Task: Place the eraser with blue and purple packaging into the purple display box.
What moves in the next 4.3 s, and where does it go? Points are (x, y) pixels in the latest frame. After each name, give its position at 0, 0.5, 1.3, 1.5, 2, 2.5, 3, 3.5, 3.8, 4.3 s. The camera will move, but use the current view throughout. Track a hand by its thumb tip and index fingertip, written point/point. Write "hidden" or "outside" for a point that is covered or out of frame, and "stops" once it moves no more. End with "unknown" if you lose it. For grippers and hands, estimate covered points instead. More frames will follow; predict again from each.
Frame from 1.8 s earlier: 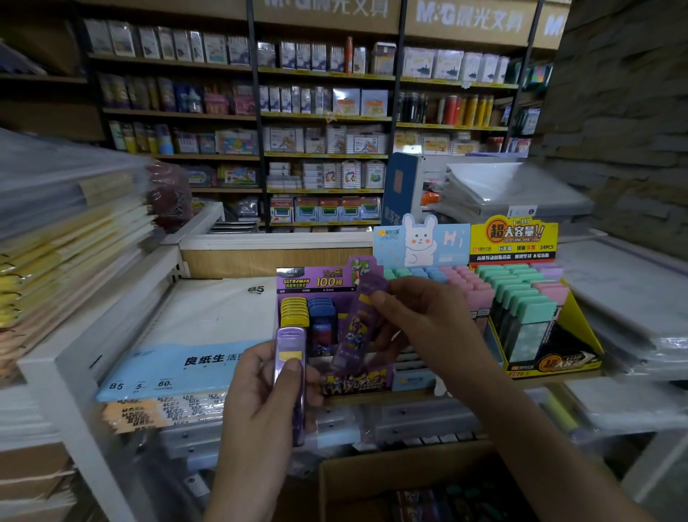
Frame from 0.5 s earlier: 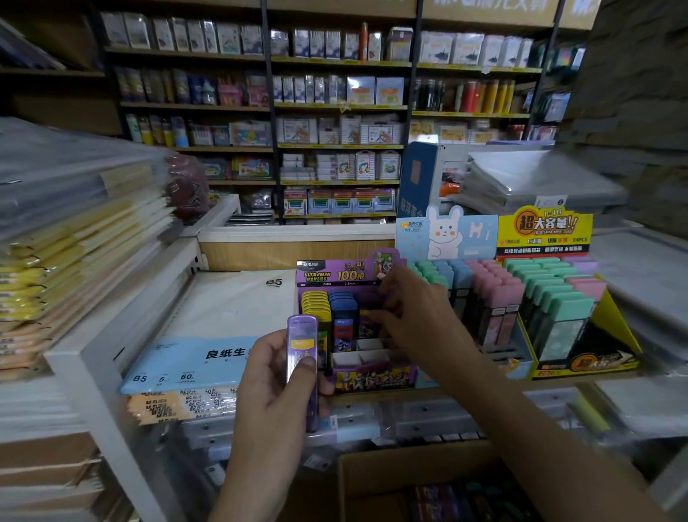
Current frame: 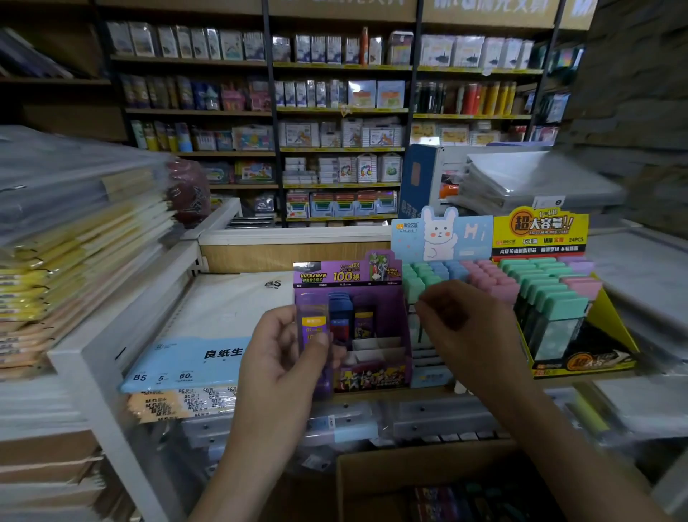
purple case with yellow label: (315, 342) (353, 299) (367, 302) (367, 312) (365, 318) stops
blue case with red label: (439, 495) (439, 495) (439, 495) (439, 495) (439, 495) (439, 495) (439, 495) (439, 495) (446, 511) (445, 503)
blue case with red label: (441, 512) (441, 512) (441, 512) (441, 512) (441, 512) (441, 512) (441, 512) (449, 512) outside outside
left hand: (321, 333)/(321, 315) (364, 290)/(363, 270) (376, 300)/(377, 263) (379, 311)/(366, 269) (378, 326)/(347, 274) (415, 344)/(414, 342) (436, 495)/(435, 470) (435, 509)/(428, 480) (437, 518)/(429, 506) outside
right hand: (420, 307)/(418, 304) (456, 363)/(454, 359) (458, 363)/(456, 359) (457, 364)/(455, 359) (458, 365)/(456, 359) (493, 376)/(490, 379) (489, 499)/(486, 499) outside/(480, 516) outside/(466, 516) (448, 510)/(440, 506)

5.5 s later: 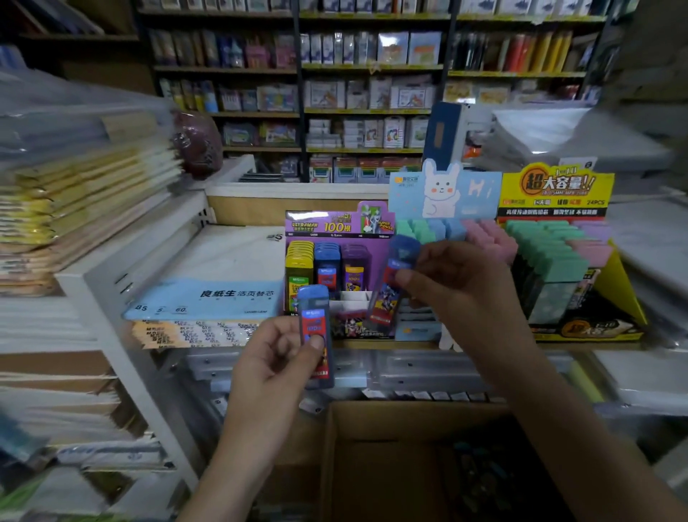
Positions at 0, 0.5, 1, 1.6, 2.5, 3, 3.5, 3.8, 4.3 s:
blue case with red label: (392, 283) (363, 252) (344, 258) (326, 272) (329, 274) hidden hidden hidden hidden
blue case with red label: (315, 336) (302, 304) (296, 298) (291, 296) (310, 257) (326, 275) (331, 289) (331, 291) (327, 283)
left hand: (315, 341)/(315, 341) (302, 305)/(302, 301) (295, 299)/(295, 294) (289, 298)/(289, 290) (305, 258)/(305, 252) (322, 277)/(319, 269) (326, 291)/(324, 281) (325, 292)/(323, 285) (321, 277)/(322, 271)
right hand: (400, 275)/(413, 268) (375, 238)/(382, 230) (358, 247)/(363, 240) (334, 268)/(343, 265) (403, 272)/(400, 270) (436, 289)/(431, 283) (443, 294)/(437, 286) stops

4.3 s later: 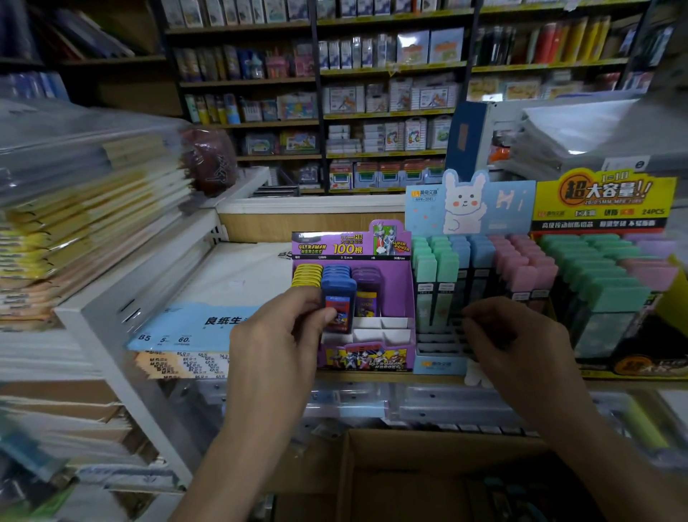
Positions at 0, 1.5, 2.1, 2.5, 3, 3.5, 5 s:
left hand: (327, 307)/(329, 301) (350, 312)/(352, 285) (498, 497)/(506, 482) outside outside/(494, 506) outside/(492, 514) outside/(488, 521)
right hand: (467, 327)/(461, 315) (489, 335)/(487, 327) outside/(560, 507) outside outside/(532, 515) outside/(525, 512) outside

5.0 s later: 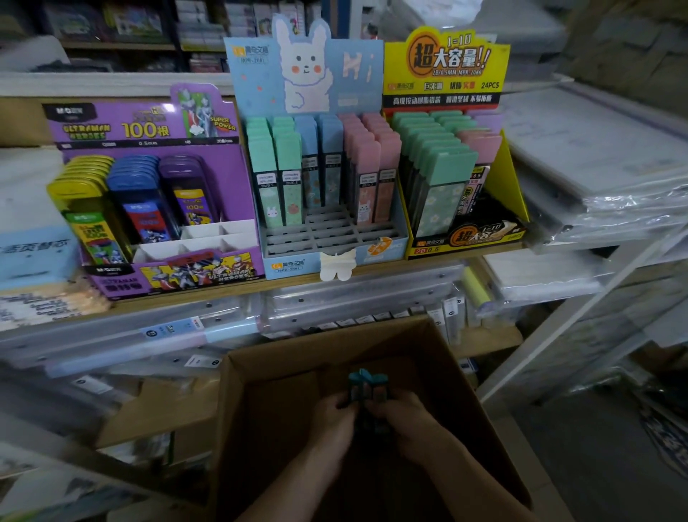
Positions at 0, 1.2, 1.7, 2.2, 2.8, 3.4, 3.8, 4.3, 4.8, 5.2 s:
teal case with orange label: (380, 400) (253, 363) (188, 306) (200, 184) (184, 150) (204, 174) (182, 164) (122, 132) (122, 132) hidden
teal case with orange label: hidden (170, 374) (92, 342) (59, 285) (71, 255) (97, 244) (90, 245) (144, 240) (183, 137) (186, 141)
teal case with orange label: hidden (96, 389) outside outside outside outside outside (3, 229) outside outside
left hand: (359, 399)/(363, 393) (178, 367)/(189, 331) (96, 327)/(127, 312) (61, 270)/(106, 253) (82, 240)/(111, 225) (97, 232)/(139, 221) (93, 236)/(128, 217) (141, 236)/(153, 204) (79, 219)/(142, 228) (92, 226)/(122, 225)
right hand: (365, 410)/(368, 395) (270, 320)/(247, 325) (226, 278)/(228, 251) (245, 157)/(226, 140) (219, 128)/(213, 105) (231, 169)/(216, 144) (219, 141)/(204, 122) (166, 193)/(176, 172) (227, 81)/(225, 59) (218, 117)/(203, 92)

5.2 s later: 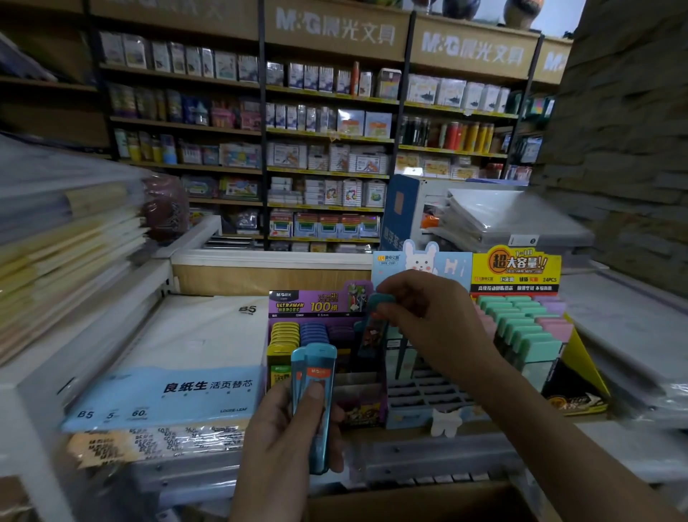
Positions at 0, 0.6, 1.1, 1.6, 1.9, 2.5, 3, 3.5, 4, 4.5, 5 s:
teal case with orange label: (372, 328) (363, 343) (369, 349) (369, 349) (369, 349) hidden hidden hidden hidden hidden hidden
teal case with orange label: (318, 405) (316, 401) (332, 405) (364, 424) (395, 350) (370, 337) (367, 349) (375, 352) (375, 352) hidden hidden
teal cases with orange labels: (299, 396) (295, 394) (310, 396) (334, 427) (327, 444) (305, 438) (314, 422) (333, 384) (370, 352) (374, 350) (375, 358)
left hand: (318, 386)/(332, 385) (317, 383)/(328, 379) (335, 388)/(341, 375) (352, 412)/(361, 400) (332, 424)/(350, 408) (310, 415)/(327, 417) (317, 407)/(331, 395) (339, 375)/(344, 361) (373, 347)/(377, 349) (364, 345)/(367, 328) (366, 348)/(361, 346)
right hand: (381, 308)/(378, 295) (372, 343)/(370, 329) (378, 323)/(369, 314) (369, 379)/(366, 355) (404, 316)/(404, 296) (376, 316)/(371, 301) (372, 348)/(368, 323) (426, 386)/(422, 381) (433, 400)/(430, 396) stops

